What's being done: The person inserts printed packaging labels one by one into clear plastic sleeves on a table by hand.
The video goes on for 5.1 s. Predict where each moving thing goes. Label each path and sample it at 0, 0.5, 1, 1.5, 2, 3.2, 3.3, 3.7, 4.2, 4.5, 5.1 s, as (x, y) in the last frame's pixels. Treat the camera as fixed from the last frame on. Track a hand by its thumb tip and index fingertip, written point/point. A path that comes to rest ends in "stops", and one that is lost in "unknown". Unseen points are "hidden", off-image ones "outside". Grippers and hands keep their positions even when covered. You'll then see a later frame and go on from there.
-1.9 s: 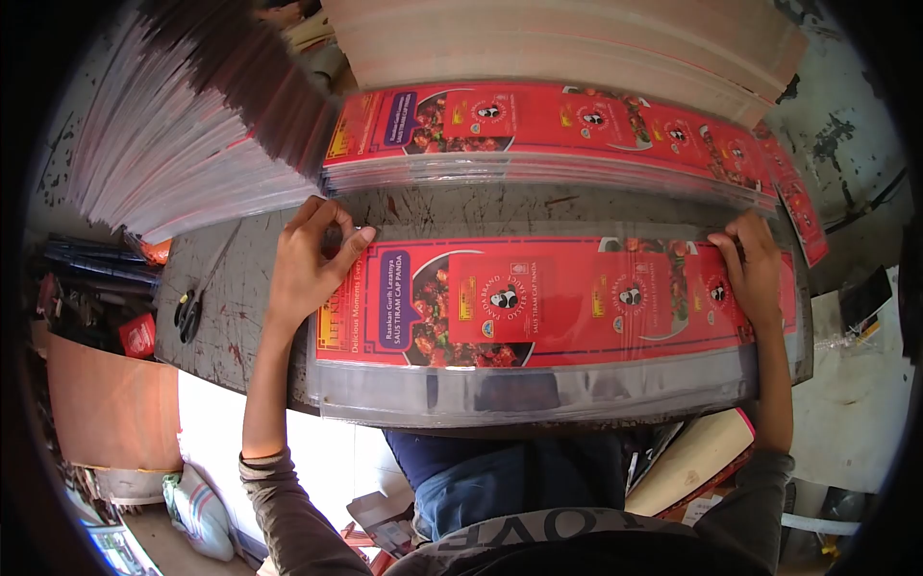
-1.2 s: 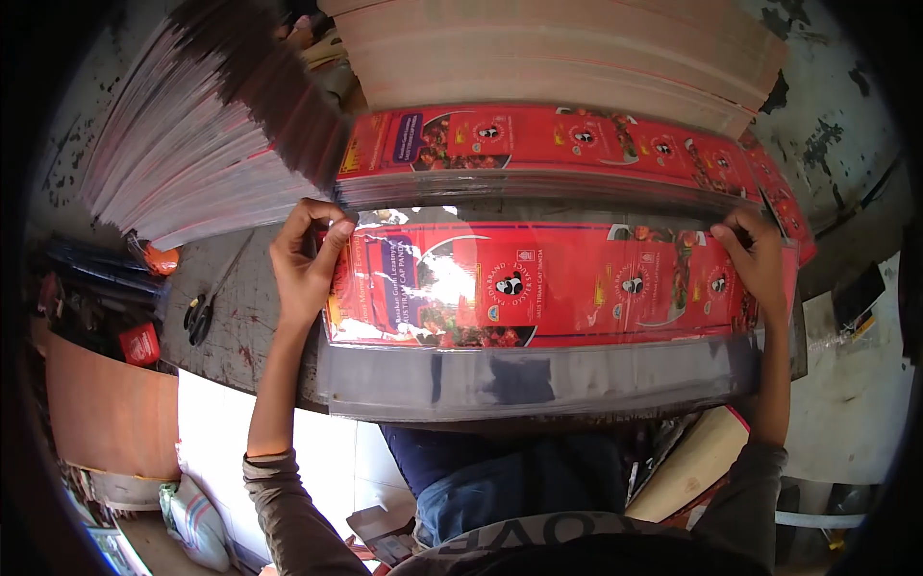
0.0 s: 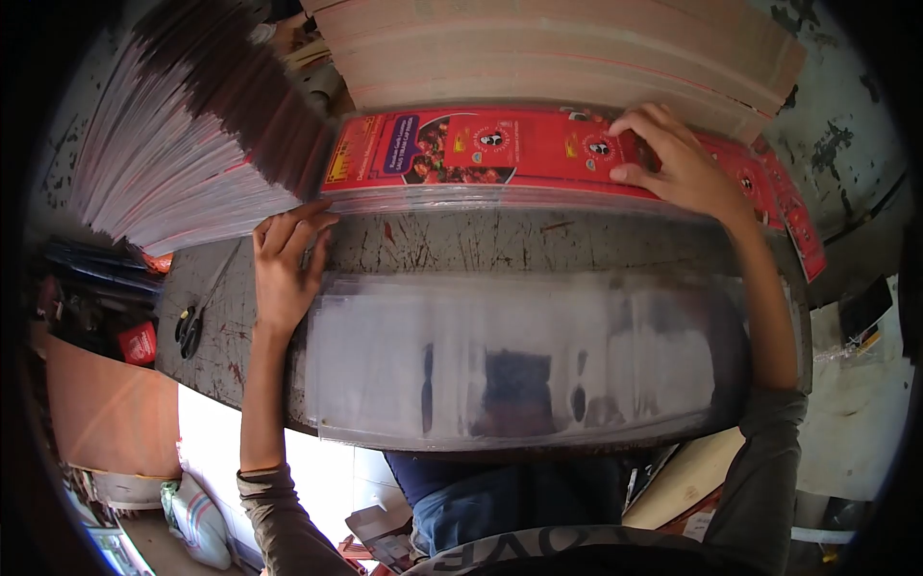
red printed packaging label: hidden hidden hidden hidden outside (566, 207) stops
left hand: (320, 236)/(330, 219) (324, 238)/(331, 227) (321, 237)/(330, 224) (316, 234)/(325, 225) (317, 238)/(327, 229) (292, 219)/(313, 189) (292, 220)/(310, 197) (302, 226)/(316, 213) (308, 224)/(321, 210) (301, 226)/(311, 200) (286, 221)/(296, 204)
right hand: (614, 161)/(623, 135) (585, 192)/(582, 130) outside outside outside (654, 212)/(686, 173) stops

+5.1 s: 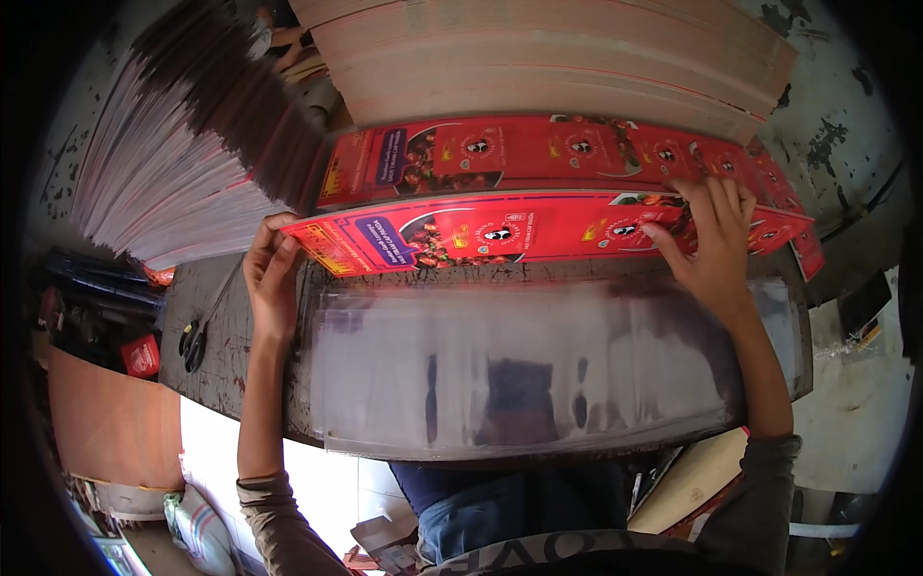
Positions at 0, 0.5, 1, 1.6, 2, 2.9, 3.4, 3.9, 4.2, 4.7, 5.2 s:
red printed packaging label: (560, 226) (559, 226) (559, 226) (559, 224) (559, 227) (562, 227) (563, 224) (562, 223) (579, 209) (579, 214) (579, 217)
left hand: (287, 238)/(297, 220) (277, 237)/(271, 222) (280, 237)/(285, 235) (263, 243)/(282, 243) (247, 247)/(277, 237) (286, 318)/(284, 313) (385, 361)/(361, 319) (389, 362)/(358, 314) (388, 360)/(349, 308) (385, 362)/(359, 318) (385, 357)/(362, 317)

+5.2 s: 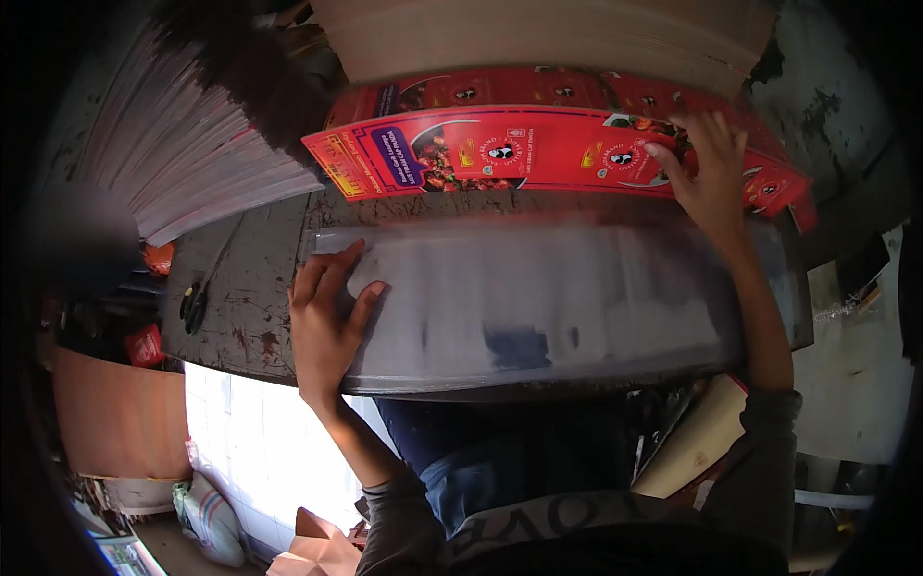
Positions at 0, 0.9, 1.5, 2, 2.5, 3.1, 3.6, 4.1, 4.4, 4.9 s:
red printed packaging label: (561, 150) (555, 158) (559, 151) (551, 157) (550, 157) (507, 180) (351, 162) (300, 199) (287, 194) (129, 180)
left hand: (378, 289)/(355, 251) (363, 289)/(350, 253) (353, 292)/(352, 261) (349, 295)/(349, 269) (356, 289)/(353, 255) (340, 292)/(342, 275) (339, 291)/(338, 286) (340, 291)/(345, 275) (329, 298)/(345, 271) (329, 309)/(340, 295)
right hand: (649, 146)/(670, 123) (646, 151)/(668, 127) (653, 148)/(679, 126) (644, 152)/(666, 127) (644, 152)/(666, 126) (617, 139)/(637, 119) (503, 108)/(525, 89) (420, 136)/(440, 118) (405, 141)/(424, 123) (260, 102)/(295, 96)

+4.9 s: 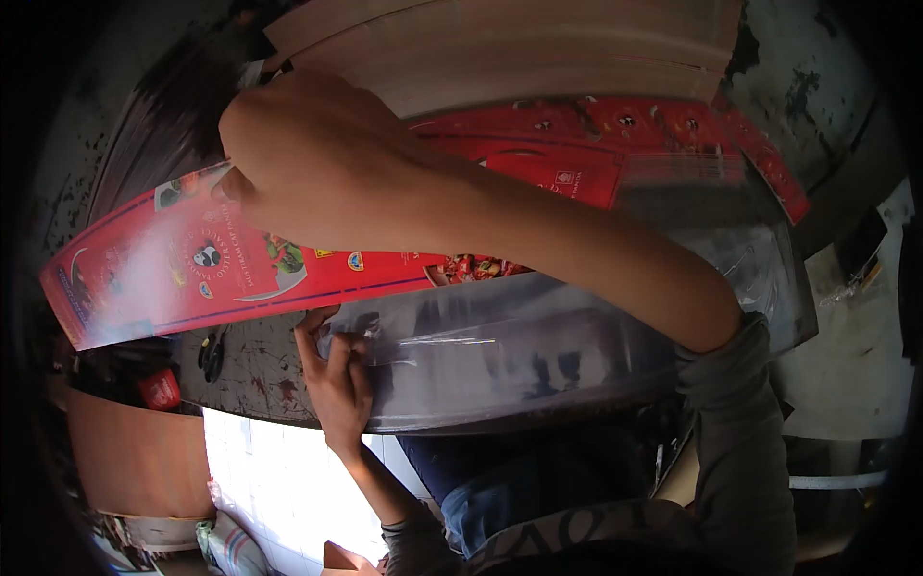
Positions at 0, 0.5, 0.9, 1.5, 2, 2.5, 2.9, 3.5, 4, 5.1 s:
red printed packaging label: (147, 265) (404, 257) (543, 235) (556, 242) (560, 243) (560, 241) (549, 234) (559, 228) (564, 229) (558, 242)
clear plastic sleeve: (545, 338) (528, 335) (526, 331) (525, 333) (525, 335) (526, 332) (531, 327) (526, 330) stops
left hand: (340, 357)/(349, 344) (321, 342)/(326, 328) (325, 323)/(323, 311) (328, 323)/(325, 287) (329, 321)/(329, 285) (331, 320)/(332, 289) (330, 322)/(337, 297) (330, 322)/(335, 296) (329, 320)/(334, 285) (327, 319)/(330, 283)
right hand: (254, 186)/(285, 178) (514, 207)/(534, 197) (609, 204)/(650, 188) (618, 206)/(663, 195) (618, 213)/(659, 192) (613, 216)/(652, 193) (609, 195)/(641, 180) (608, 192)/(634, 174) (615, 193)/(654, 174) (611, 204)/(643, 185)

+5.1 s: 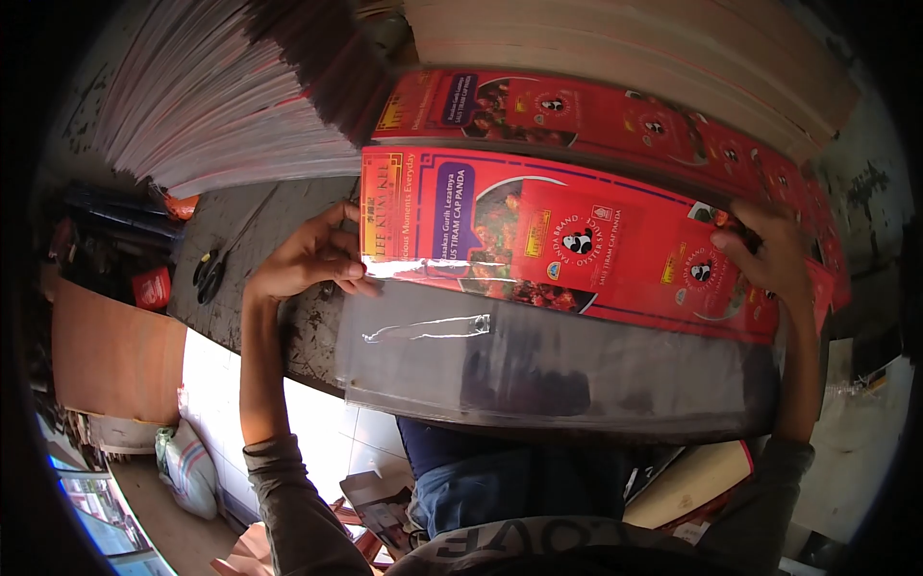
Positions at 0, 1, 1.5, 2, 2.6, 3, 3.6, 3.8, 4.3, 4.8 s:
red printed packaging label: (643, 256) (613, 277) (603, 276) (597, 275) (594, 274) (592, 277) (591, 277) (591, 278) (604, 287) (610, 293)
clear plastic sleeve: (574, 328) (606, 332) stops
black-handled scissors: (218, 259) (218, 259) (223, 263) (106, 307) hidden hidden hidden hidden hidden hidden
left hand: (361, 267)/(373, 225) (316, 235)/(312, 198) (217, 280)/(203, 273) (117, 311)/(111, 315) unknown
right hand: (711, 240)/(743, 233) (678, 255)/(704, 253) (677, 253)/(708, 254) (676, 256)/(702, 253) (678, 257)/(690, 247) (678, 256)/(692, 249) (677, 256)/(704, 252) (677, 254)/(702, 249) (696, 251)/(721, 236) (775, 300)/(790, 261)

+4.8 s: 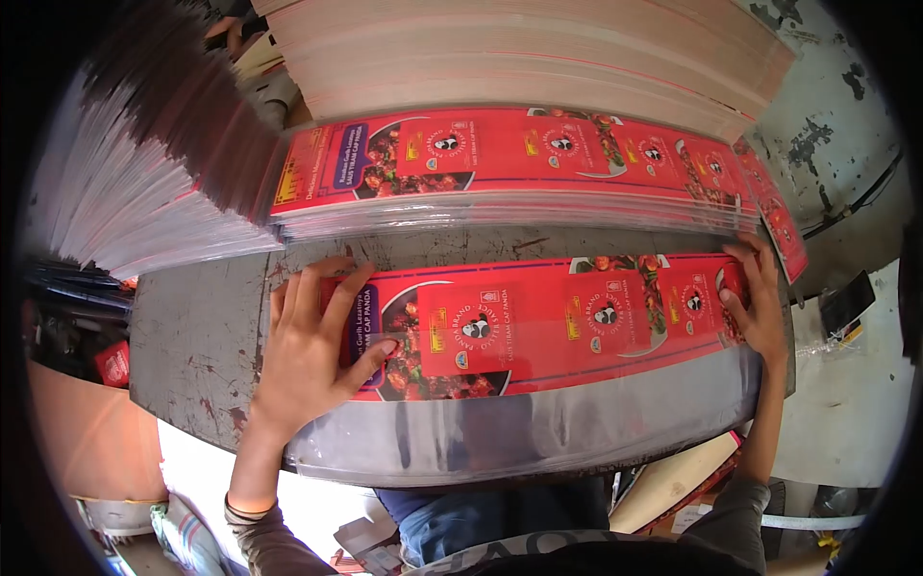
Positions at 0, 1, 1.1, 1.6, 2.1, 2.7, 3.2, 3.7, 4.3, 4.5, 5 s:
red printed packaging label: (542, 323) (542, 325) (542, 326) (544, 331) (542, 337) (543, 347) stops
black-handled scissors: hidden hidden hidden hidden hidden hidden hidden hidden (159, 352) (170, 340) (181, 344)
left hand: (391, 348)/(361, 270) (366, 327)/(354, 274) (366, 325)/(354, 275) (363, 323)/(353, 282) (375, 321)/(353, 290) (362, 317)/(339, 290) unknown

